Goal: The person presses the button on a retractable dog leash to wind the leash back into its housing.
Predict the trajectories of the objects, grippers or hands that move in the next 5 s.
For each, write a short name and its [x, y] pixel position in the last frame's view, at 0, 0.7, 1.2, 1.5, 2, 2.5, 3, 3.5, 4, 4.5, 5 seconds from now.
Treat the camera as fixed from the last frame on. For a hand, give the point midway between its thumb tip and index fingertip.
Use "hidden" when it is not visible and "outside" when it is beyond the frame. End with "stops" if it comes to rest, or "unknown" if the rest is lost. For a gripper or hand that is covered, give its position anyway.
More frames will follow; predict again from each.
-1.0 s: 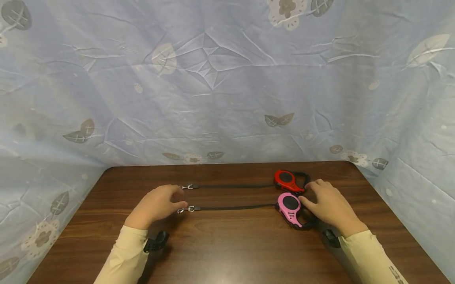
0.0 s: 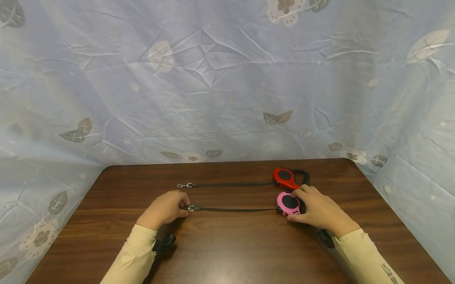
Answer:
right hand: [288, 207] [290, 208] [296, 215] [298, 218] [298, 221] [297, 221] [298, 220] [296, 220] [296, 219] stops

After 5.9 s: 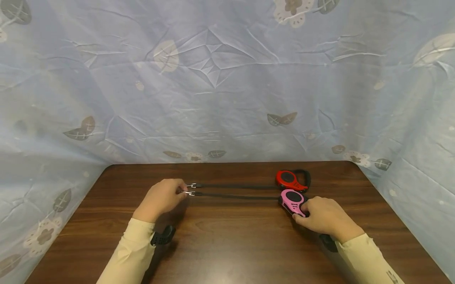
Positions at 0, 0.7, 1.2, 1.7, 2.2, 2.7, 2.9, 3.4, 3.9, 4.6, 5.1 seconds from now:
pink retractable dog leash: [294, 201] [291, 196] [294, 172] [295, 169] [294, 163] [298, 161] [298, 161] [301, 160] [304, 159] [306, 159] [312, 159]
left hand: [186, 193] [184, 190] [183, 182] [182, 175] [181, 169] [182, 166] [181, 164] [179, 161] [176, 158] stops
right hand: [300, 218] [294, 210] [296, 193] [300, 189] [300, 184] [300, 181] [300, 183] [302, 179] [304, 179] [307, 179] [311, 179]

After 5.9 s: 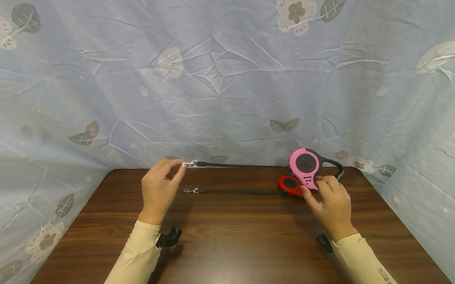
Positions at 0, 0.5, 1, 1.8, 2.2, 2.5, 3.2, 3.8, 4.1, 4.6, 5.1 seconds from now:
pink retractable dog leash: [307, 167] [309, 167] [307, 168] [304, 169] [303, 170] [302, 171] [298, 172] [297, 173] [297, 174] [299, 181] [296, 185]
left hand: [184, 163] [186, 164] [188, 165] [190, 166] [192, 166] [194, 167] [196, 169] [199, 171] [200, 173] [204, 180] [208, 184]
right hand: [308, 185] [310, 185] [308, 186] [304, 187] [304, 188] [303, 188] [300, 190] [299, 190] [298, 191] [300, 197] [298, 201]

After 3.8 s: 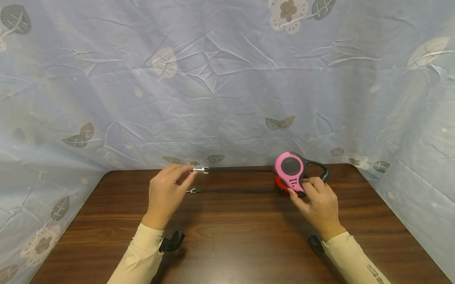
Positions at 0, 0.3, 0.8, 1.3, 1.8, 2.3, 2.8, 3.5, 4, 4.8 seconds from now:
pink retractable dog leash: [292, 170] [292, 172] [294, 178] [291, 182] [285, 172] [281, 174] [280, 180] [281, 182] [276, 180] [273, 177]
left hand: [195, 171] [196, 172] [200, 180] [204, 184] [206, 174] [209, 176] [210, 180] [213, 184] [214, 181] [216, 178]
right hand: [294, 188] [294, 188] [295, 195] [293, 198] [288, 189] [285, 191] [284, 196] [285, 199] [281, 197] [277, 193]

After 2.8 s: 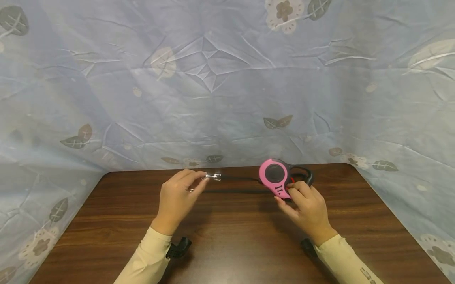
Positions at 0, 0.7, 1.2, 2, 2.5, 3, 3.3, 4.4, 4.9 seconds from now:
pink retractable dog leash: [277, 177] [278, 180] [274, 178] [270, 175] [266, 179] [263, 181] [262, 181] [260, 185] [258, 185]
left hand: [207, 177] [210, 180] [211, 177] [213, 175] [214, 179] [216, 180] [219, 182] [221, 186] [220, 187]
right hand: [281, 195] [282, 198] [278, 196] [274, 192] [270, 197] [268, 198] stops

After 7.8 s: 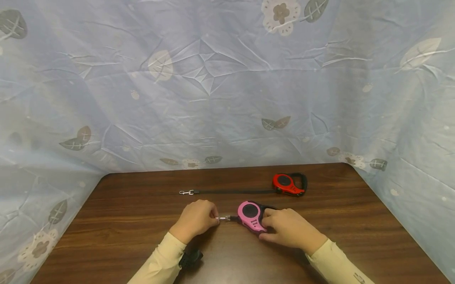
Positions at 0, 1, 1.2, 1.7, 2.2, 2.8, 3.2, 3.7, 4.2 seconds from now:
left hand: [217, 220] [205, 195] [198, 187] [192, 187] [191, 192] [190, 199] [192, 195] [195, 196] [192, 198]
right hand: [262, 234] [269, 199] [278, 186] [287, 188] [291, 189] [291, 198] [292, 201] [289, 200] [289, 198]

